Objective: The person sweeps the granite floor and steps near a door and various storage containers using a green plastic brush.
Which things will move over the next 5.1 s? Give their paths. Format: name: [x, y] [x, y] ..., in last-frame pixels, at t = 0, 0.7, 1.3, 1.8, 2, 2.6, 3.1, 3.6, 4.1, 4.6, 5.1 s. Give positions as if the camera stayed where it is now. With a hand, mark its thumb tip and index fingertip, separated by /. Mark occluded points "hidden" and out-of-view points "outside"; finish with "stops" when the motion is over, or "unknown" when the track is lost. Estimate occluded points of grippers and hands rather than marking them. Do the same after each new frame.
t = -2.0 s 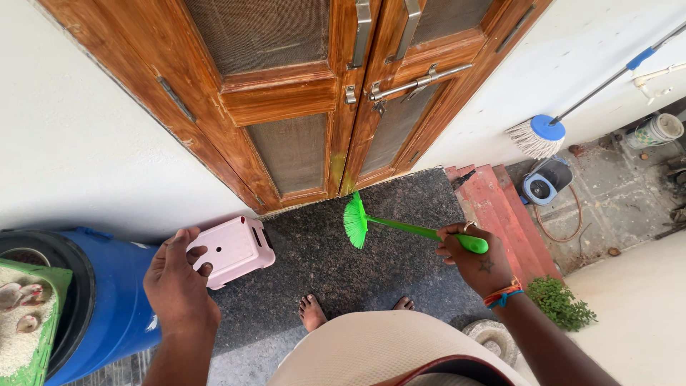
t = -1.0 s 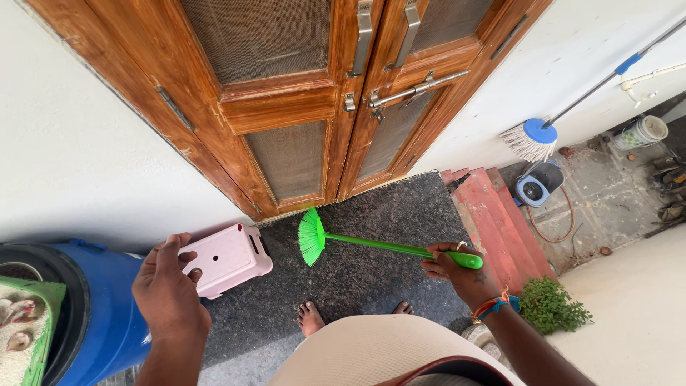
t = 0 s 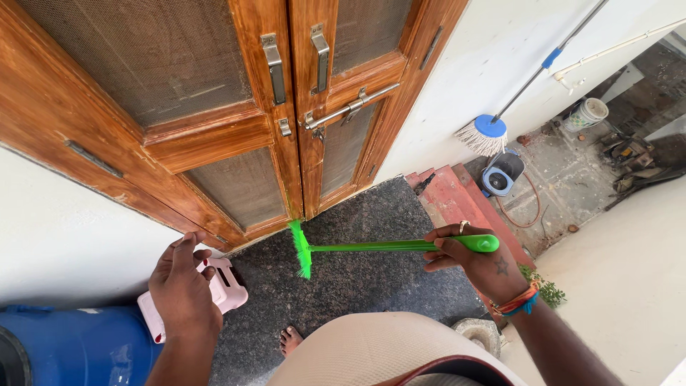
green plastic long-handled brush: [381, 246] [424, 239] [448, 237] [417, 273] [441, 264] [497, 246] [393, 271] [407, 285] [490, 272] [511, 275] [434, 286]
left hand: [186, 236]/[195, 237] [210, 212]/[218, 214] [264, 202]/[271, 206] [287, 204]/[295, 205] [289, 206]/[298, 208] [302, 218]/[310, 217] [326, 223]/[335, 224] [333, 220]/[340, 221] [379, 218]/[384, 224] [405, 223]/[410, 228] [387, 218]/[393, 225]
right hand: [443, 241]/[430, 237] [463, 251]/[458, 249] [497, 248]/[489, 243] [484, 270]/[476, 268] [496, 275]/[488, 271] [509, 271]/[509, 268] [457, 270]/[451, 273] [467, 284]/[461, 282] [530, 301]/[523, 295] [537, 315]/[531, 309] [504, 307]/[495, 303]

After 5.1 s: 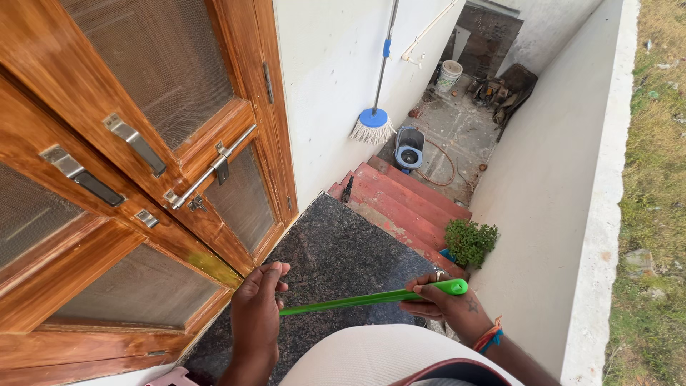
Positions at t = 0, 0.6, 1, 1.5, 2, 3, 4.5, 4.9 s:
green plastic long-handled brush: [359, 300] [438, 291] [484, 281] [374, 279] [404, 292] [354, 288] [244, 335] outside
left hand: [276, 267]/[288, 269] [305, 261]/[315, 265] [319, 267]/[328, 270] [304, 262]/[313, 264] [316, 251]/[323, 257] [242, 263]/[254, 262] outside outside
right hand: [423, 287]/[416, 286] [480, 308]/[472, 303] [500, 317]/[499, 312] [443, 301]/[433, 301] [454, 301]/[444, 298] [427, 279]/[418, 279] [244, 325]/[269, 319] [240, 363]/[251, 359]

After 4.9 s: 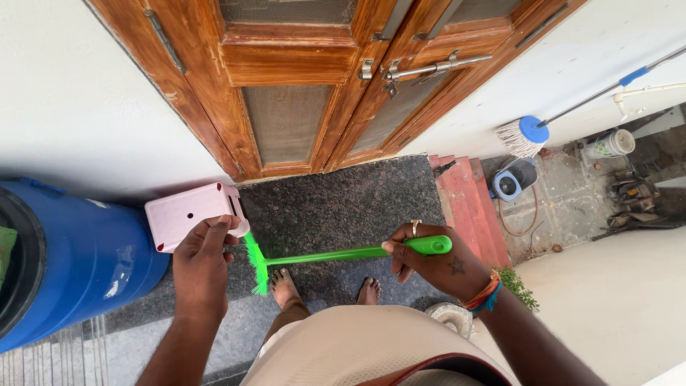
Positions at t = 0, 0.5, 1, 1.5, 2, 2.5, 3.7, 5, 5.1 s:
green plastic long-handled brush: [338, 255] [410, 236] [534, 224] [510, 233] [454, 259] [265, 338] [448, 257] [382, 273] [402, 267]
left hand: [226, 222]/[238, 224] [289, 220]/[296, 222] [374, 245]/[376, 247] [349, 270]/[351, 268] [241, 307]/[253, 303] [110, 343]/[133, 335] [260, 317]/[270, 315] stops
right hand: [389, 250]/[388, 252] [470, 233]/[465, 236] [578, 207]/[580, 219] [533, 223]/[527, 230] [454, 263]/[467, 269] [298, 338]/[308, 341] [506, 241]/[497, 241] [445, 257]/[438, 258] [466, 252]/[455, 251]

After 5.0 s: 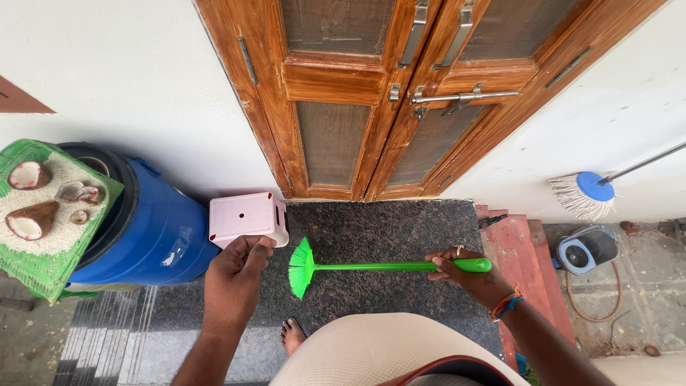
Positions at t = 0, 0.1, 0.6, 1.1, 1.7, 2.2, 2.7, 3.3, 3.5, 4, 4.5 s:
green plastic long-handled brush: [381, 266] [402, 269] [496, 268] [481, 265] [365, 270] [463, 276] [518, 265] [414, 244] [391, 251] [473, 257] [490, 247]
left hand: [267, 241]/[274, 245] [265, 244]/[273, 250] [289, 239]/[295, 244] [298, 237]/[307, 246] [275, 238]/[284, 248] [298, 230]/[307, 242] [326, 228]/[331, 238] [298, 233]/[301, 240] [292, 233]/[297, 240] [304, 233]/[307, 240] [311, 240]/[312, 247]
right hand: [440, 260]/[435, 263] [463, 263]/[456, 264] [544, 258]/[542, 255] [454, 264]/[458, 256] [426, 257]/[423, 267] [520, 280]/[514, 285] [527, 283]/[527, 278] [479, 238]/[469, 241] [462, 246]/[452, 248] [534, 266]/[527, 261] [494, 273]/[485, 267]

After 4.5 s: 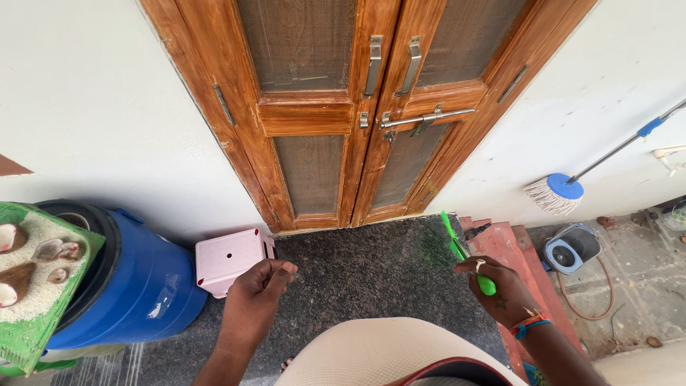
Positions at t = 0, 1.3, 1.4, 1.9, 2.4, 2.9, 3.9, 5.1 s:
green plastic long-handled brush: [464, 252] [459, 283] [473, 275] [473, 248] [390, 277] [370, 287] [264, 314] [352, 247]
left hand: [290, 267]/[294, 274] [317, 276]/[315, 282] [326, 274]/[323, 280] [381, 273]/[372, 279] [377, 282]/[391, 310] [351, 324]/[350, 335] [196, 384]/[204, 365] [327, 249]/[333, 248]
right hand: [471, 276]/[462, 271] [499, 272]/[492, 264] [502, 270]/[498, 265] [457, 277]/[459, 270] [395, 322]/[381, 303] [431, 297]/[421, 295] [400, 280]/[389, 282] [443, 293]/[433, 292]

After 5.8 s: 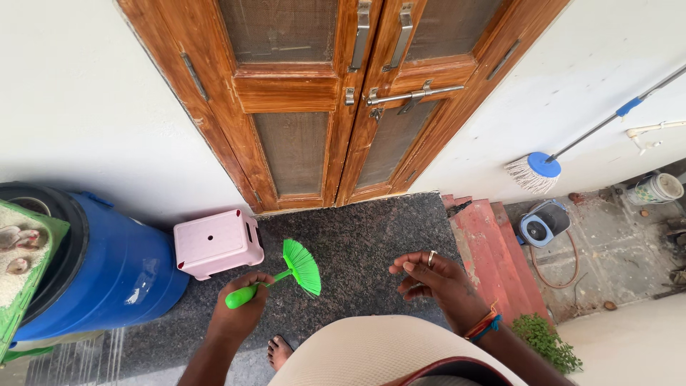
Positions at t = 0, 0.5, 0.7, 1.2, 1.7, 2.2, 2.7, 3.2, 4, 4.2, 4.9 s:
green plastic long-handled brush: [279, 277] [260, 269] [283, 258] [314, 271] [236, 312] [233, 293] [310, 263] [315, 280] [228, 280] [272, 267] [316, 267]
left hand: [264, 287]/[271, 281] [257, 256]/[260, 252] [276, 243]/[281, 241] [286, 275]/[292, 270] [209, 301]/[214, 292] [243, 291]/[243, 281] [291, 255]/[299, 250] [293, 290]/[295, 281] [187, 269]/[198, 266] [233, 256]/[244, 252] [299, 274]/[303, 267]
right hand: [410, 264]/[399, 266] [391, 259]/[379, 261] [397, 259]/[385, 260] [404, 261]/[394, 262] [376, 260]/[366, 265] [375, 264]/[365, 270] [412, 264]/[402, 266] [425, 266]/[414, 271] [407, 262]/[397, 265] [414, 263]/[404, 266] [462, 261]/[448, 255]

